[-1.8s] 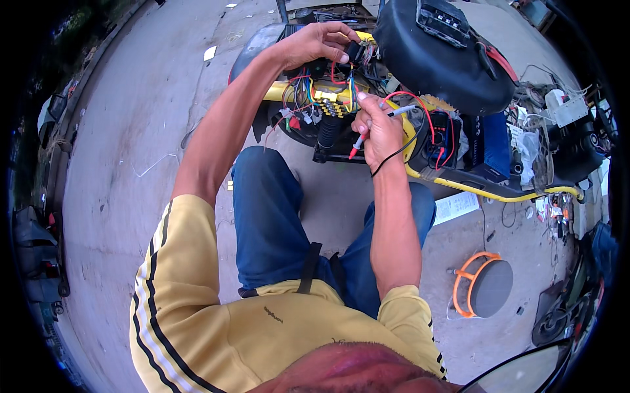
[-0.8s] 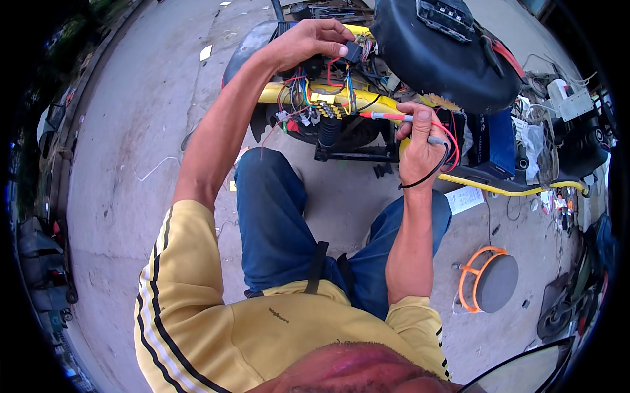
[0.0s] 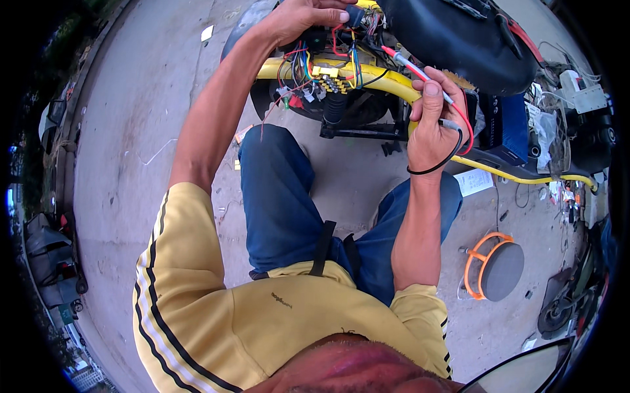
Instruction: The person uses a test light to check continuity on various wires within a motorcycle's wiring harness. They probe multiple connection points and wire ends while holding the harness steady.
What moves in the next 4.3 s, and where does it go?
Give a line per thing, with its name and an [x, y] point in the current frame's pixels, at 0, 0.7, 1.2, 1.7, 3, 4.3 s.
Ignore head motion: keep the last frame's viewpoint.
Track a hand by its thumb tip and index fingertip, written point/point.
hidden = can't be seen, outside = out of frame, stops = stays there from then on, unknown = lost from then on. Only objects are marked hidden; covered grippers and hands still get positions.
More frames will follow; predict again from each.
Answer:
black relay connector with wires: [354, 17] [354, 30] [354, 34] [356, 35] [357, 35] [350, 32]
gray test probe with red tip and red lead: [411, 67] [394, 57] [393, 51] [392, 49] [373, 30] [386, 19]
gray test probe with black tip and black lead: [436, 120] [415, 103] [422, 97] [413, 84] [375, 57] [391, 21]
left hand: [344, 16]/[353, 3] [340, 38]/[360, 16] [339, 43]/[363, 24] [341, 43]/[364, 27] [347, 43]/[370, 30] [346, 36]/[360, 35]
right hand: [432, 82]/[428, 70] [404, 72]/[409, 63] [413, 62]/[410, 55] [404, 58]/[406, 51] [379, 34]/[384, 25] [381, 24]/[393, 21]

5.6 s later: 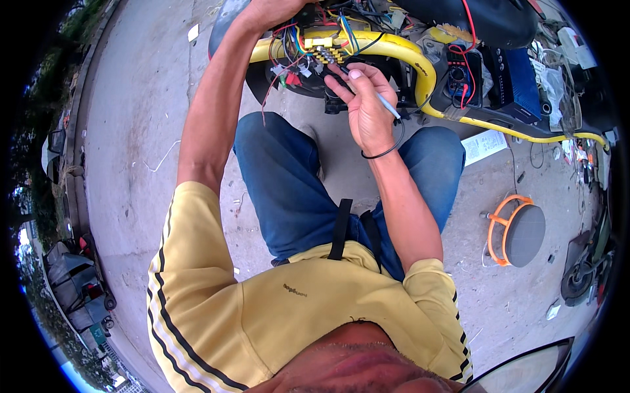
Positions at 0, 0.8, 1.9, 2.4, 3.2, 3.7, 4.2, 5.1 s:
black relay connector with wires: hidden outside outside outside [340, 5] [341, 8] stops
gray test probe with red tip and red lead: hidden outside hidden hidden outside [385, 10] stops
gray test probe with black tip and black lead: [375, 94] [362, 92] [371, 92] [372, 92] [382, 23] [407, 44] [417, 41] [425, 37]
left hand: outside outside outside outside [327, 14]/outside [330, 21]/outside [335, 21]/outside [337, 21]/outside
right hand: [353, 71]/[350, 67] [338, 71]/[336, 65] [342, 74]/[343, 67] [344, 74]/[343, 68] outside [382, 5]/[382, 5] [388, 6]/[386, 6] [395, 0]/[391, 4]

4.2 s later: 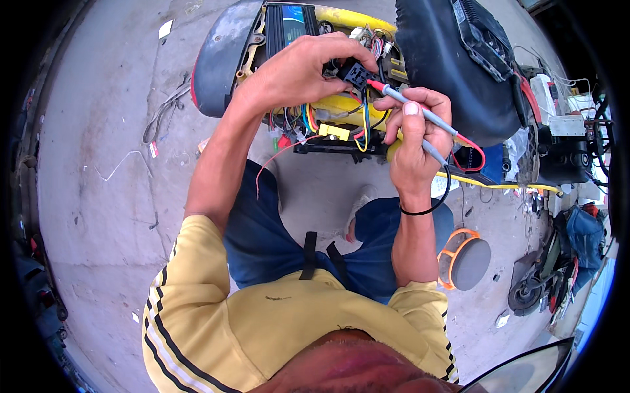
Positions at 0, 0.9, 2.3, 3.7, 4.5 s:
gray test probe with red tip and red lead: [406, 102] [409, 103] [390, 117] [398, 88] [406, 85]
gray test probe with black tip and black lead: [424, 144] [434, 146] [390, 165] [396, 124] [404, 118]
left hand: [342, 86]/[370, 66] [344, 88]/[375, 72] [341, 83]/[375, 66] [343, 76]/[373, 61] [370, 76]/[380, 62]
right hand: [410, 101]/[405, 94] [421, 100]/[411, 96] [373, 114]/[381, 102] [383, 83]/[380, 70] [388, 77]/[387, 67]

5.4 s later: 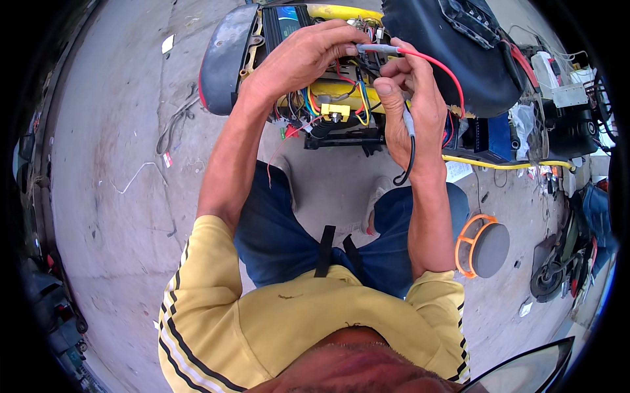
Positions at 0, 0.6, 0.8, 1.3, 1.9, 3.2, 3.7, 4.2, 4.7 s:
black relay connector with wires: [348, 55] hidden hidden hidden [334, 45] [329, 34] [324, 27] [322, 24] [328, 26]
gray test probe with red tip and red lead: [375, 48] hidden hidden hidden [334, 20] [338, 11] [330, 1] stops
gray test probe with black tip and black lead: [405, 111] [392, 158] [373, 155] [370, 147] [360, 144] [369, 144] stops
left hand: [348, 47]/[361, 40] [345, 36]/[357, 28] [345, 35]/[358, 30] [352, 32]/[355, 29] [335, 33]/[345, 29] [334, 18]/[342, 18] [329, 10]/[339, 13] [323, 5]/[332, 6] [326, 4]/[334, 6]
right hand: [370, 81]/[395, 45] [380, 132]/[367, 126] [347, 133]/[351, 127] [346, 124]/[347, 119] [334, 124]/[335, 118] [339, 125]/[341, 119] stops

